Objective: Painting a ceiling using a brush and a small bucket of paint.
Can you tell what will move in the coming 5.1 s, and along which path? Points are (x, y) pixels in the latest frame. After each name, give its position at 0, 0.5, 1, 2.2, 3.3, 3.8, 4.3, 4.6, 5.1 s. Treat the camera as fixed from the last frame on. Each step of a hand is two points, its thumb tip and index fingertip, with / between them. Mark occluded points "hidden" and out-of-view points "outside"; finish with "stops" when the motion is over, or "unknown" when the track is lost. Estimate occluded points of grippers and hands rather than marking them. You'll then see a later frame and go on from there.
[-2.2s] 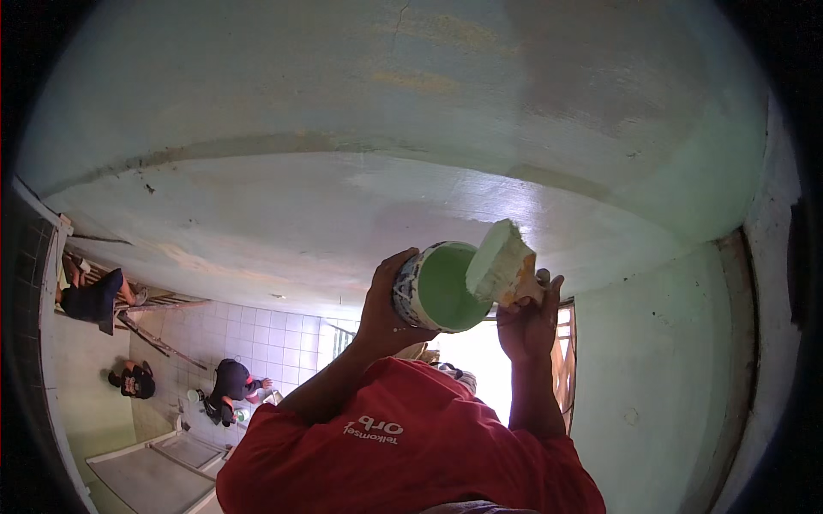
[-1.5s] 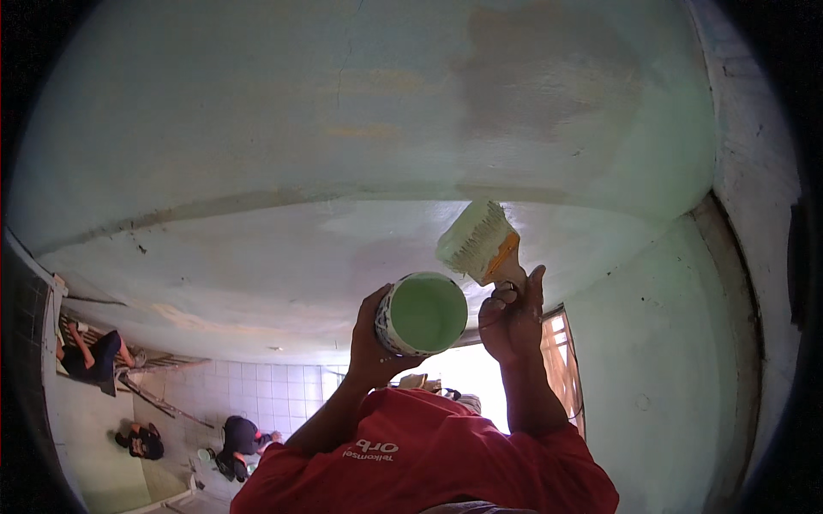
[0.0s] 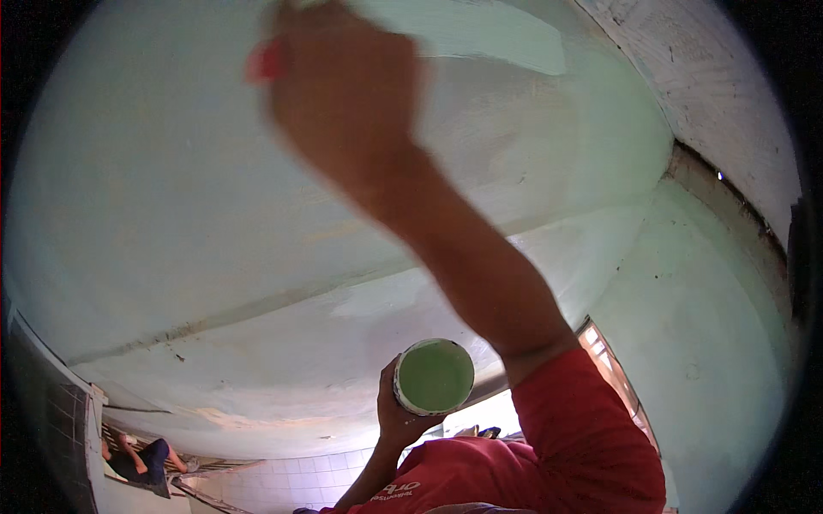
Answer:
small patterned paint bucket: (433, 377) (423, 385) (426, 380) (419, 382) (412, 382) (421, 385) (411, 380) (412, 382) (404, 382)
paintbrush with red-tipped handle: (273, 45) (587, 82) (244, 159) (573, 96) (578, 95) (556, 91) (358, 186) (476, 132) (411, 157)
left hand: (452, 411)/(404, 359) (440, 417)/(396, 367) (445, 409)/(404, 362) (438, 414)/(400, 370) (434, 412)/(395, 370) (439, 414)/(402, 367) (435, 410)/(399, 373) (432, 415)/(398, 375) (426, 412)/(388, 373)
right hand: (279, 62)/(279, 47) (603, 85)/(606, 84) (244, 201)/(229, 182) (592, 104)/(593, 101) (576, 99)/(577, 86) (573, 101)/(572, 100) (356, 238)/(344, 219) (493, 146)/(495, 141) (406, 190)/(395, 177)

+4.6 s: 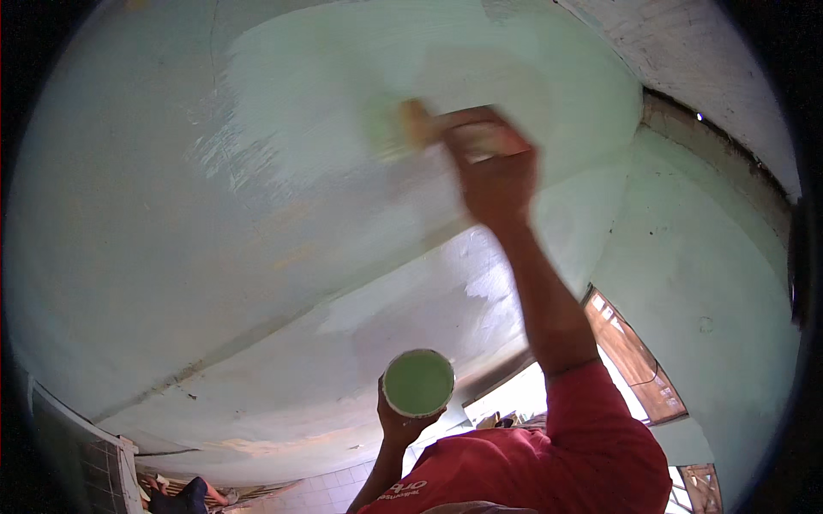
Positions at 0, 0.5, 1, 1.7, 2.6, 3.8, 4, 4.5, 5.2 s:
paintbrush with red-tipped handle: (422, 123) (357, 164) (543, 111) (540, 117) (527, 147) (407, 210) (508, 158) (375, 234) (511, 5)
right hand: (442, 135)/(443, 129) (360, 197)/(344, 188) (548, 126)/(549, 119) (551, 131)/(555, 124) (536, 164)/(540, 158) (427, 230)/(428, 224) (521, 171)/(524, 163) (395, 255)/(403, 238) outside

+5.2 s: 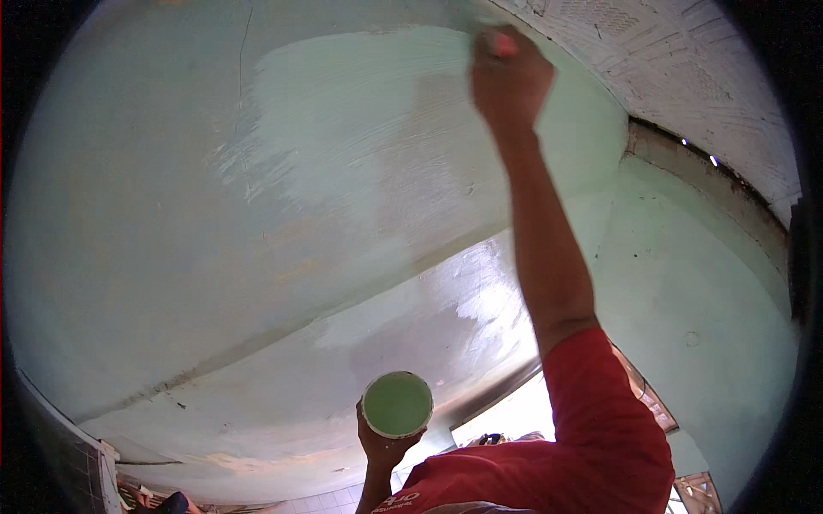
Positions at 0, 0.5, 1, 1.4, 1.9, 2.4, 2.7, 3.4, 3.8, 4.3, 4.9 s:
paintbrush with red-tipped handle: (499, 42) (492, 29) (371, 1) (451, 9) outside (536, 68) (488, 59) (559, 64) (497, 35) (460, 18) (415, 8)
left hand: (425, 429)/(381, 398) (424, 433)/(378, 401) (423, 431)/(378, 396) (431, 430)/(387, 393) (420, 427)/(375, 393) (425, 432)/(381, 393) (422, 430)/(378, 392) (419, 431)/(376, 395) (419, 430)/(375, 393) (430, 428)/(390, 384) (425, 430)/(382, 392)
right hand: (482, 36)/(492, 35) (501, 23)/(508, 32) (373, 7)/(389, 6) (456, 10)/(470, 17) (386, 9)/(410, 3) (539, 64)/(554, 76) (483, 56)/(488, 49) (563, 66)/(575, 73) (493, 39)/(495, 30) (473, 21)/(477, 23) (421, 11)/(420, 5)

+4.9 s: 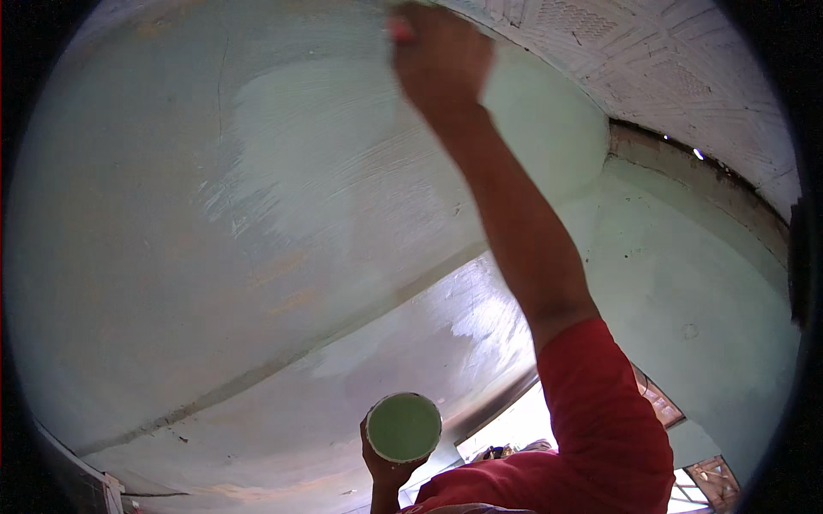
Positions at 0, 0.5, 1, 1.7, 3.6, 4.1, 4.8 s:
small patterned paint bucket: (403, 428) (406, 428) (402, 428) (393, 436) (393, 437) (407, 427) (396, 445)
paintbrush with red-tipped handle: (399, 27) (488, 44) (399, 37) (578, 99) (577, 125) (254, 278) (315, 297)
left hand: (431, 449)/(385, 415) (430, 451)/(385, 414) (428, 449)/(381, 414) (418, 457)/(370, 422) (421, 457)/(376, 427) (439, 450)/(398, 419) (429, 464)/(382, 444)
right hand: (404, 30)/(403, 24) (496, 37)/(501, 48) (410, 44)/(397, 31) (576, 94)/(592, 107) (579, 126)/(585, 129) (265, 300)/(252, 294) (323, 339)/(318, 322)

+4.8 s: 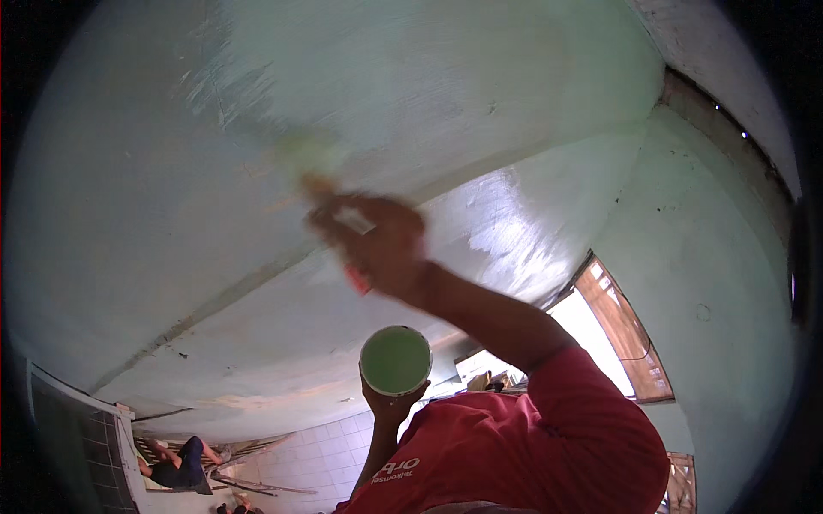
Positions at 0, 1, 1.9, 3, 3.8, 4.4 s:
small patterned paint bucket: (395, 361) (387, 366) (442, 351) (441, 349) (443, 354) (433, 343)
paintbrush with red-tipped handle: (320, 193) (363, 223) (532, 275) (468, 355) (475, 356) (485, 314)
left hand: (426, 386)/(381, 358) (423, 387)/(382, 360) (456, 377)/(409, 335) (448, 361)/(393, 332) (448, 365)/(393, 337) (452, 363)/(391, 328)
right hand: (325, 241)/(321, 221) (375, 243)/(375, 234) (554, 283)/(551, 280) (473, 370)/(473, 348) (477, 371)/(476, 352) (522, 285)/(510, 304)

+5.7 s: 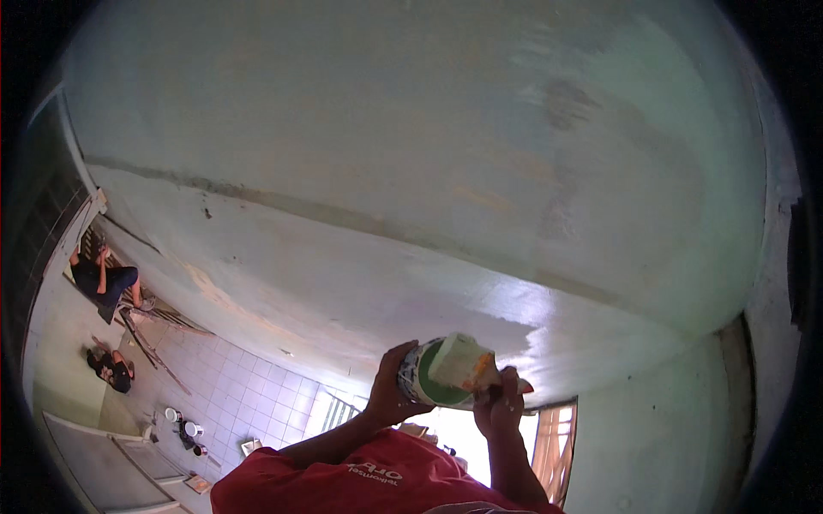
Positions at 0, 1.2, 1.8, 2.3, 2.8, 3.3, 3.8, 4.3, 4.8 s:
paintbrush with red-tipped handle: (480, 370) (551, 340) (664, 298) (727, 244) (732, 85) (762, 185) hidden (759, 216) (664, 0)
right hand: (512, 371)/(499, 380) (594, 346)/(560, 342) (686, 338)/(669, 321) (741, 299)/(735, 264) unknown

